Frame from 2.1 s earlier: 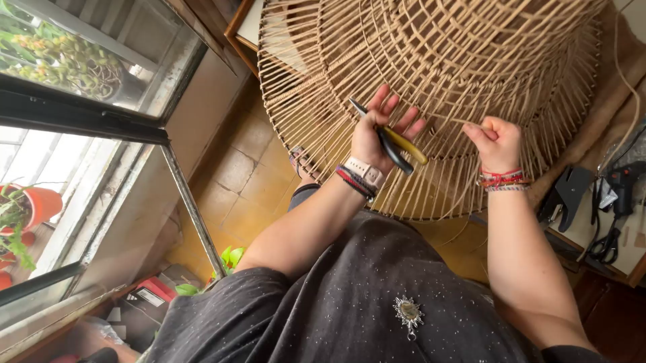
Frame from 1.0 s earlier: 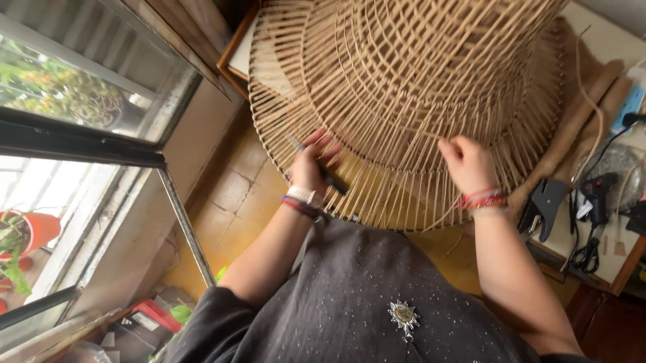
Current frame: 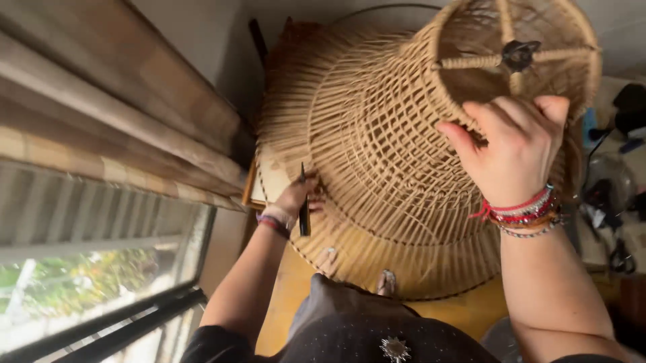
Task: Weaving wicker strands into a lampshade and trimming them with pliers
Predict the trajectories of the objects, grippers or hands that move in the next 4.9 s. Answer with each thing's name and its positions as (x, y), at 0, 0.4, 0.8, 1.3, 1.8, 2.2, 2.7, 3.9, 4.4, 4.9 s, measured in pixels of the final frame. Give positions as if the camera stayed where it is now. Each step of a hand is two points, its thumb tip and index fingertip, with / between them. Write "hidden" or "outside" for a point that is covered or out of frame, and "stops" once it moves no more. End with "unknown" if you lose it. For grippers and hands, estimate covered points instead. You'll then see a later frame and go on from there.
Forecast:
woven wicker lampshade: (414, 141) (395, 153) (398, 152) (407, 143) (402, 163) stops
yellow and black pliers: (304, 205) (296, 180) (294, 183) (365, 170) (318, 231) (403, 290) (369, 290) (372, 293) (417, 316) (450, 337)
long wicker strand: (484, 249) (484, 249) (484, 249) (484, 249) (371, 216) (415, 267) (436, 314) (443, 302) (456, 318) (475, 349)
left hand: (316, 182)/(319, 172) (305, 168)/(309, 154) (302, 168)/(308, 152) (356, 170)/(385, 149) (324, 232)/(333, 216) (402, 296)/(416, 270) (381, 288)/(379, 289) (385, 303)/(372, 295) (402, 315)/(396, 314) (465, 343)/(455, 320)
right hand: (430, 121)/(466, 116) (397, 116)/(427, 119) (418, 125)/(430, 121) (422, 157)/(424, 142) (371, 234)/(380, 216) (443, 298)/(443, 295) (486, 316)/(485, 317) (507, 323)/(506, 318) (498, 334)/(494, 329) (480, 351)/(482, 344)

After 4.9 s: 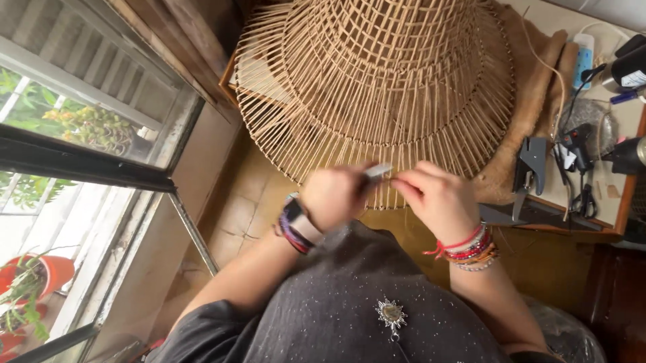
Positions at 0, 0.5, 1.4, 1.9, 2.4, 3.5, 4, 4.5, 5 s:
yellow and black pliers: (370, 175) (352, 176) (366, 172) (335, 159) (280, 146) (349, 167) (324, 147) (273, 97) (315, 123)
long wicker strand: (389, 179) (382, 181) (396, 172) (385, 158) (370, 145) (367, 162) (344, 136) (300, 81) (282, 71)
left hand: (382, 178)/(380, 163) (361, 184)/(362, 183) (373, 175)/(369, 172) (335, 167)/(333, 162) (286, 151)/(280, 152) (360, 174)/(348, 174) (339, 154)/(332, 152) (292, 81)/(296, 87) (283, 54)/(288, 59)
right hand: (393, 181)/(397, 179) (398, 184)/(399, 180) (413, 176)/(409, 175) (419, 165)/(416, 163) (441, 159)/(443, 158) (373, 165)/(373, 163) (357, 138)/(356, 138) (323, 113)/(322, 117) (312, 147)/(307, 138)

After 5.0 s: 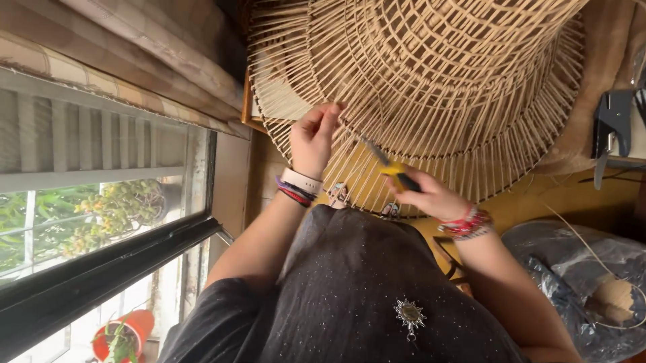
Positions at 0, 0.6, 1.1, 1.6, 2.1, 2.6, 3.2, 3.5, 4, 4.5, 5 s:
yellow and black pliers: (392, 168) (386, 163) (425, 185) (406, 171) (399, 166) (431, 181) (420, 170) (418, 169) (445, 174) (431, 165) (466, 173)
long wicker strand: (348, 127) (368, 122) (384, 138) (376, 131) (374, 129) (395, 145) (377, 132) (380, 132) (401, 142) (390, 134) (416, 144)
left hand: (341, 104)/(347, 106) (357, 124)/(355, 121) (372, 127)/(364, 123) (374, 138)/(368, 140) (377, 135)/(368, 138) (402, 156)/(400, 153) (387, 143)/(385, 151) (387, 145)/(382, 152) (405, 155)/(399, 155) (399, 148)/(392, 153) (435, 157)/(427, 155)
right hand: (395, 196)/(388, 189) (391, 196)/(375, 184) (430, 213)/(434, 203) (414, 204)/(398, 194) (406, 194)/(391, 182) (434, 213)/(434, 203) (435, 197)/(421, 194) (434, 198)/(417, 192) (450, 201)/(452, 190) (447, 192)/(433, 188) (484, 202)/(466, 186)

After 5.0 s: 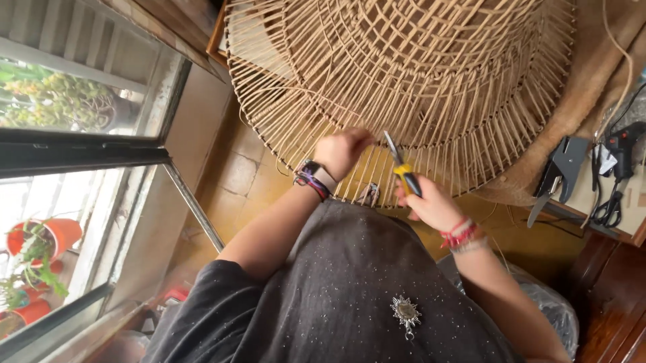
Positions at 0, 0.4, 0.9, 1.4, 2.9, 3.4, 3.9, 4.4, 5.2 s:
yellow and black pliers: (403, 168) (388, 157) (436, 183) (408, 164) (426, 159) (490, 173) (451, 155) (507, 138) (376, 148)
long wicker strand: (363, 123) (353, 121) (388, 139) (370, 125) (375, 122) (424, 132) (402, 129) (437, 114) (426, 115)
left hand: (375, 141)/(370, 138) (362, 131)/(353, 137) (368, 140)/(366, 131) (382, 136)/(373, 140) (391, 135)/(384, 137) (383, 151)/(372, 131) (419, 138)/(414, 140) (432, 138)/(406, 134) (374, 153)/(381, 133)
right hand: (409, 200)/(400, 182) (396, 191)/(376, 175) (449, 211)/(453, 190) (422, 198)/(399, 177) (440, 188)/(421, 167) (496, 198)/(502, 188) (472, 185)/(449, 168) (511, 160)/(515, 144) (432, 126)/(442, 121)

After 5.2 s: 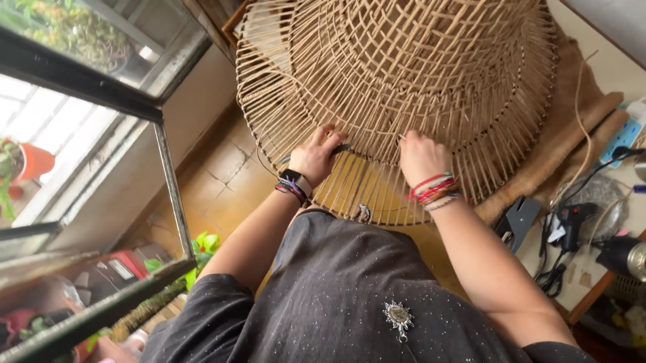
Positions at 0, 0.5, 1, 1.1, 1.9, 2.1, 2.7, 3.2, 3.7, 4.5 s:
yellow and black pliers: (338, 149) (326, 145) stops
long wicker strand: (394, 136) (395, 132) (429, 140) (452, 148) (446, 137) (407, 129) (427, 132) (393, 130) (431, 134) (430, 137)
left hand: (335, 153)/(346, 136) (317, 146)/(342, 134) (314, 147)/(341, 136) (317, 147)/(342, 135) (318, 150)/(343, 136) (319, 150)/(345, 136) (318, 146)/(342, 134) (317, 149)/(341, 135) stops
right hand: (396, 147)/(406, 146) (403, 135)/(406, 140) (460, 157)/(469, 153) (511, 177)/(504, 187) (490, 161)/(487, 167) (417, 133)/(414, 134) (459, 146)/(460, 144) (397, 134)/(404, 143) (447, 154)/(445, 155) (476, 150)/(477, 155)

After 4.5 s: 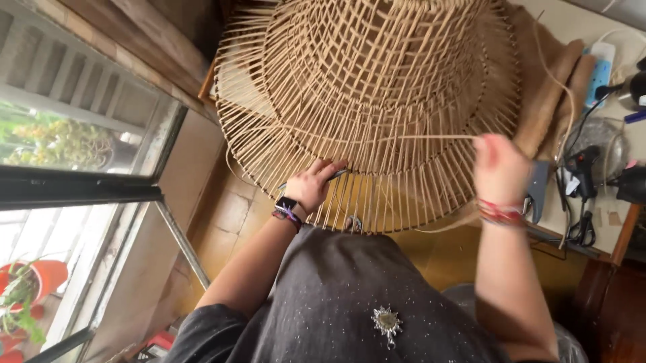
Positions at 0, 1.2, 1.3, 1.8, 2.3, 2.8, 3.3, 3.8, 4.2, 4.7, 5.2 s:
long wicker strand: (429, 136) (440, 139) (410, 137) (394, 135) (445, 132) (408, 137) (409, 132) (394, 137) (397, 135) (434, 131) (412, 132)
left hand: (324, 182)/(346, 161) (328, 177)/(345, 162) (327, 180)/(346, 162) (328, 176)/(345, 159) (325, 179)/(345, 159) (327, 181)/(345, 161) (325, 178)/(343, 162) (327, 180)/(346, 162) (328, 180)/(344, 160) (327, 180)/(345, 160) (325, 178)/(336, 146)
right hand: (477, 136)/(479, 139) (500, 141)/(491, 149) (430, 136)/(434, 135) (403, 136)/(404, 135) (506, 128)/(497, 133) (437, 137)/(449, 142) (402, 144)/(406, 147) (404, 136)/(411, 140) (423, 131)/(424, 130) (487, 124)/(488, 132) (450, 135)/(455, 136)

